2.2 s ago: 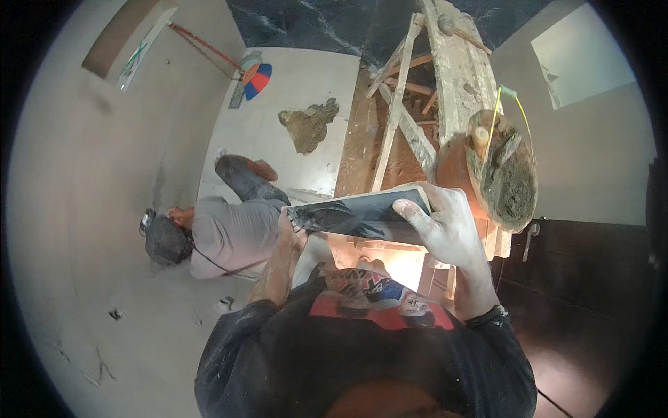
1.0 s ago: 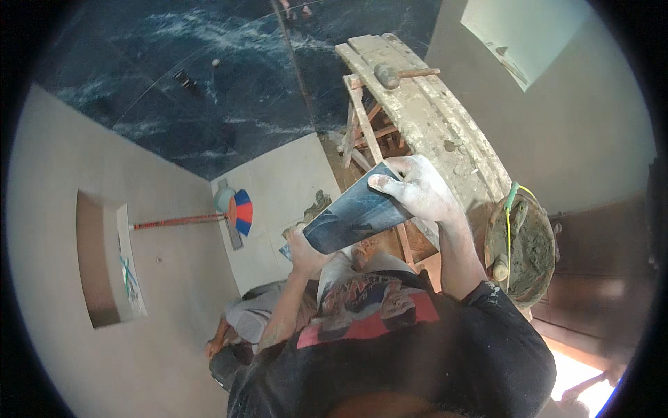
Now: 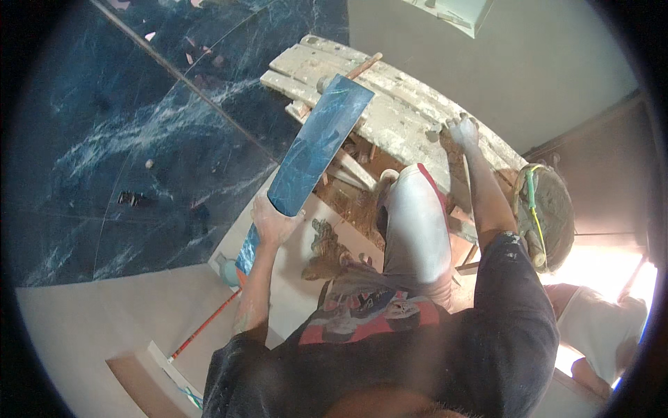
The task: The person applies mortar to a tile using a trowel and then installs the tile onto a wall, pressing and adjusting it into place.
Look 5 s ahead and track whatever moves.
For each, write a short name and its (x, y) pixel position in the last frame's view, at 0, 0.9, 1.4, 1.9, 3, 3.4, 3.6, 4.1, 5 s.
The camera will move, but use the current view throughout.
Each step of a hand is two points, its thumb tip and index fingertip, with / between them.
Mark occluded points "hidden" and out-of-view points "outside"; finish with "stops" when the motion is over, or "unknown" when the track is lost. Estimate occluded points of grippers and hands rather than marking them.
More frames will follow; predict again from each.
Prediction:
long blue marble tile strip: (303, 167) (293, 28) outside outside hidden hidden hidden hidden hidden
left hand: (300, 212)/(268, 190) (270, 52)/(249, 22) (211, 13)/outside outside unknown
right hand: (450, 123)/(462, 116) (438, 133)/(458, 133) (439, 94)/(446, 94) unknown

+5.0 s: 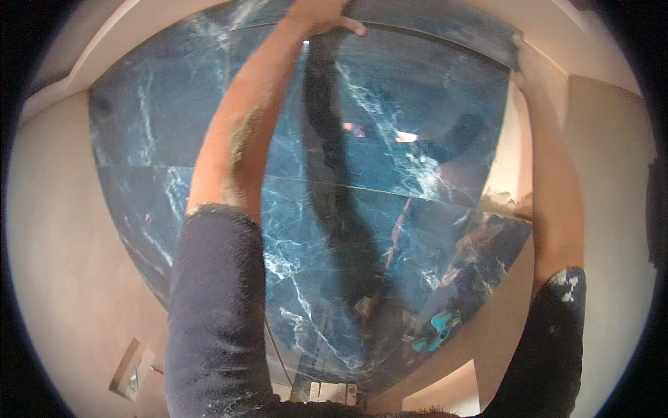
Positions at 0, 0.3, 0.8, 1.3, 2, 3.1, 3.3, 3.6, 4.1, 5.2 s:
long blue marble tile strip: (391, 13) (413, 12) (418, 9) (417, 8) (404, 5) (379, 8) (387, 5) (394, 3) (388, 3) outside
left hand: (359, 30)/outside (358, 28)/outside (367, 18)/outside (363, 16)/outside unknown

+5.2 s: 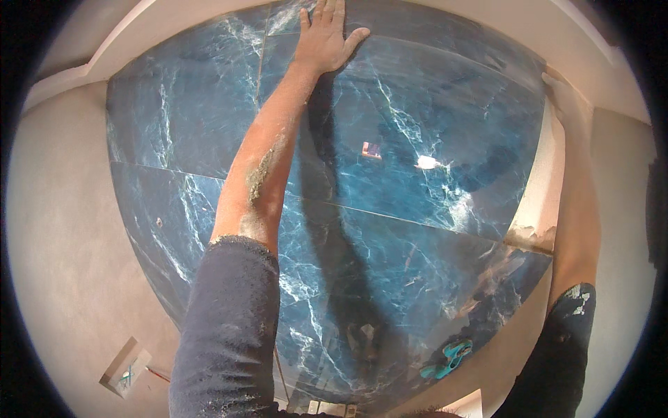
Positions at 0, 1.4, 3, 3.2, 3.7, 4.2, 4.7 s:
long blue marble tile strip: (417, 25) (425, 27) (492, 344) (465, 393) outside outside outside
right hand: (545, 70)/(541, 65) (538, 71)/(537, 71) (545, 396)/(550, 389) outside outside outside outside

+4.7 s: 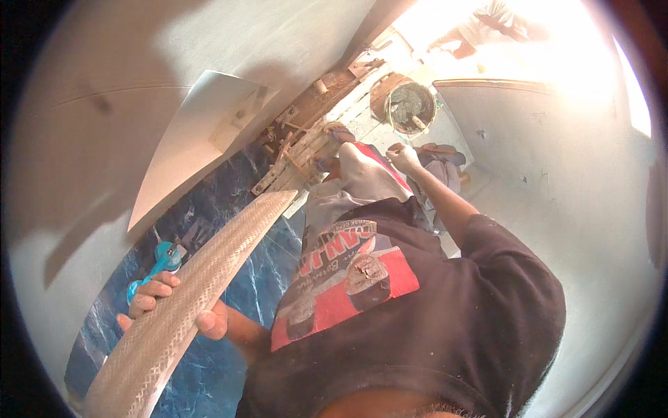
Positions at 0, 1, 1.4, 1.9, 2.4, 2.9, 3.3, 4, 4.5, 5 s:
long blue marble tile strip: (186, 298) (210, 164) (210, 118) (314, 82) (320, 95) (312, 108) stops
small mortar-covered scraper: hidden hidden hidden hidden (398, 104) (399, 102) (369, 109) hidden hidden hidden
left hand: (196, 314)/(112, 312) (292, 171)/(201, 105) (269, 127)/(254, 90) (325, 125)/(316, 68) (317, 94)/(332, 77) (309, 88)/(333, 87) (305, 85)/(329, 91) (304, 85)/(326, 94) (309, 84)/(332, 96) (309, 86)/(332, 97)
right hand: (383, 152)/(388, 152) (403, 147)/(407, 150) (405, 151)/(406, 153) (402, 120)/(405, 124) (394, 107)/(399, 111) (402, 113)/(397, 118) (372, 107)/(367, 111) (377, 137)/(376, 141) (418, 108)/(428, 102) (410, 129)/(416, 131)

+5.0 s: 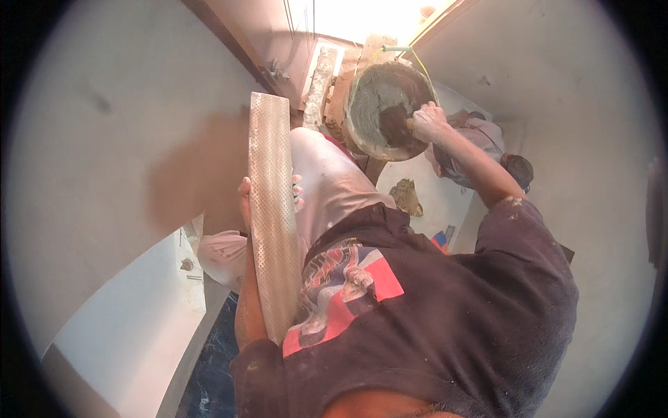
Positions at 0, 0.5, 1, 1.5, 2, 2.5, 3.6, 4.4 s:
wooden-handled mortar trowel: (405, 124) (401, 110) (409, 122) (412, 129) (413, 133) (434, 138) (408, 127) (403, 128)
left hand: (243, 181)/(289, 170) (240, 178)/(287, 169) (242, 172)/(288, 161) (247, 169)/(291, 160) stops
right hand: (416, 127)/(423, 124) (411, 105)/(423, 99) (430, 131)/(438, 127) (425, 128)/(426, 132) (430, 134)/(434, 127) (400, 124)/(399, 114) (426, 122)/(433, 123) (423, 127)/(431, 123)

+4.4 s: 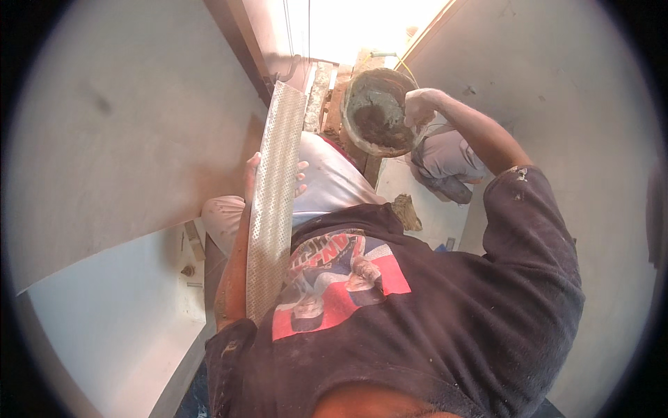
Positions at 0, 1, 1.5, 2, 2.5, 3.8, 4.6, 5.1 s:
long blue marble tile strip: (271, 199) (273, 198) (273, 199) (275, 202) (273, 198) (281, 198) (282, 208) (280, 209)
wooden-handled mortar trowel: (395, 127) (384, 138) (371, 151) (367, 148) (374, 147) (358, 105) (348, 103) (328, 124)
left hand: (255, 154)/(293, 150) (258, 152)/(294, 152) (259, 152)/(295, 154) (264, 151)/(299, 153) (264, 143)/(303, 144) (273, 136)/(321, 138) (278, 134)/(318, 136) (273, 130)/(306, 128)
right hand: (413, 126)/(421, 123) (392, 141)/(401, 142) (377, 156)/(385, 156) (379, 163)/(382, 168) (391, 179)/(392, 169) (370, 157)/(376, 129) (353, 163)/(358, 141) (345, 160)/(350, 140)

